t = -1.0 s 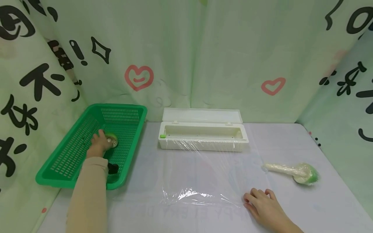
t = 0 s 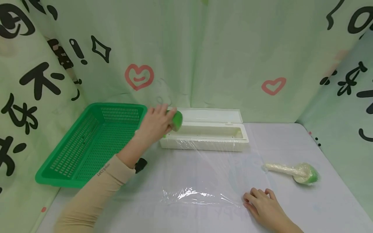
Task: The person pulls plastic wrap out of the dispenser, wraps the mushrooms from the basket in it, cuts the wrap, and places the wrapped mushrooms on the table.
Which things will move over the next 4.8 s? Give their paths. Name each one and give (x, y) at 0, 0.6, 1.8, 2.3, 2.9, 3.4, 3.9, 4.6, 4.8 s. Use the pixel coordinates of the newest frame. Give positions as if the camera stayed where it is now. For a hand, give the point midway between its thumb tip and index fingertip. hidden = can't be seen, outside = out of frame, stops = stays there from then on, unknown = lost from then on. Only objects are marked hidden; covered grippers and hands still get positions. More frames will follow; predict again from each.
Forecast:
green-capped toy mushroom: (171, 121) (224, 180) (220, 183) (217, 182) (214, 179) (214, 179) (214, 179) (212, 167) (212, 166)
clear plastic wrap sheet: (203, 177) (203, 177) (203, 177) (203, 177) (206, 175) (207, 176) (207, 172) (208, 162) (207, 161)
left hand: (179, 117) (234, 174) (229, 177) (221, 176) (189, 199) (182, 191) (182, 184) (182, 161) (182, 156)
right hand: (248, 202) (249, 201) (248, 202) (248, 202) (245, 200) (248, 201) (250, 192) (245, 165) (242, 158)

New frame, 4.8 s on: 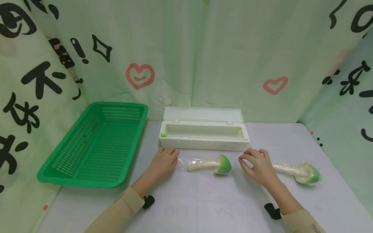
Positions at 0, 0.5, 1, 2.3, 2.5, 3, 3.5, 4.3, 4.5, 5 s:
green-capped toy mushroom: (212, 165) (212, 160) (211, 159) (211, 158) (211, 156) (211, 155) (214, 157) (216, 146) (216, 140) (218, 130)
clear plastic wrap sheet: (207, 161) (207, 157) (207, 157) (206, 155) (206, 154) (206, 153) (208, 151) (208, 143) (209, 140) (210, 132)
left hand: (182, 155) (185, 152) (189, 152) (203, 158) (203, 159) (202, 155) (204, 157) (200, 143) (200, 137) (199, 128)
right hand: (243, 158) (237, 155) (234, 155) (228, 160) (227, 157) (225, 157) (226, 156) (231, 143) (232, 138) (234, 129)

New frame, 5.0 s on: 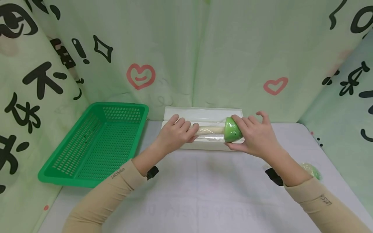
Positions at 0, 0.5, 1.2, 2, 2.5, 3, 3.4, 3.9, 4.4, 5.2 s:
green-capped toy mushroom: (219, 130) (221, 130) (226, 134) (232, 138) (241, 142) (231, 178) (218, 202) (213, 203) (211, 197) (211, 180)
clear plastic wrap sheet: (211, 132) (213, 132) (218, 136) (223, 139) (230, 143) (218, 169) (207, 181) (206, 177) (206, 174) (204, 168)
left hand: (200, 128) (202, 126) (204, 132) (206, 134) (208, 137) (205, 174) (199, 201) (197, 203) (199, 197) (200, 183)
right hand: (235, 129) (239, 129) (244, 134) (254, 137) (262, 139) (248, 176) (232, 199) (227, 199) (226, 196) (222, 179)

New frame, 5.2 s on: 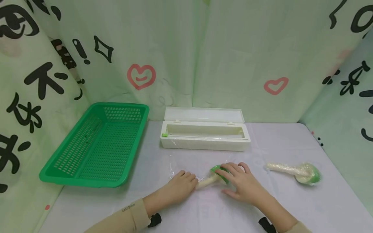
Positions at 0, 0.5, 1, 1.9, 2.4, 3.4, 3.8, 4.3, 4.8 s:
green-capped toy mushroom: (212, 179) (213, 174) (213, 170) (212, 160) (209, 158) (204, 156) (204, 156) (200, 157) (200, 157)
clear plastic wrap sheet: (205, 168) (205, 163) (204, 159) (204, 153) (203, 151) (201, 153) (201, 153) (191, 154) (191, 154)
left hand: (200, 182) (211, 177) (212, 168) (212, 162) (211, 156) (200, 158) (199, 156) (176, 130) (174, 135)
right hand: (223, 179) (223, 174) (223, 170) (218, 159) (215, 156) (215, 156) (214, 156) (208, 145) (188, 134)

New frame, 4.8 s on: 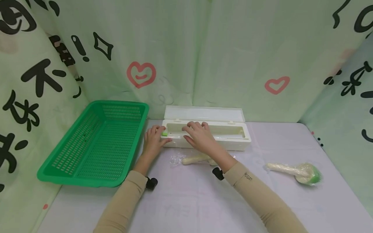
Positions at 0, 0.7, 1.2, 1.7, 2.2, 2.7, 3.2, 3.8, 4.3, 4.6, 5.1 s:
small green slide cutter: (164, 134) (164, 134) (167, 133) (170, 134) (177, 135) (180, 135) (194, 136) (209, 136) (245, 137) stops
right hand: (188, 134) (169, 133) (172, 133) (177, 134) (183, 135) (186, 135) (200, 136) (216, 137) (248, 139) (252, 139) (242, 143)

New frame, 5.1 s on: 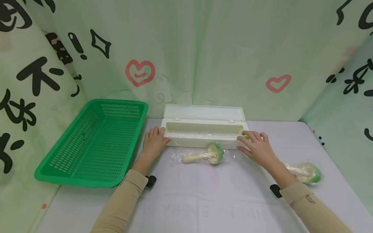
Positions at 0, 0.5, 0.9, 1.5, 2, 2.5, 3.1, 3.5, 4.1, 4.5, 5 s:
green-capped toy mushroom: (205, 155) (205, 155) (207, 158) (208, 164) (209, 166) (208, 165) (212, 163) stops
clear plastic wrap sheet: (203, 153) (203, 153) (204, 156) (206, 162) (206, 163) (206, 163) (211, 162) stops
left hand: (172, 135) (176, 135) (177, 144) (182, 167) (188, 169) (199, 159) (214, 161) stops
right hand: (242, 142) (240, 143) (242, 146) (243, 167) (234, 169) (232, 168) (231, 168) (234, 160) (232, 160) (231, 162) (233, 158)

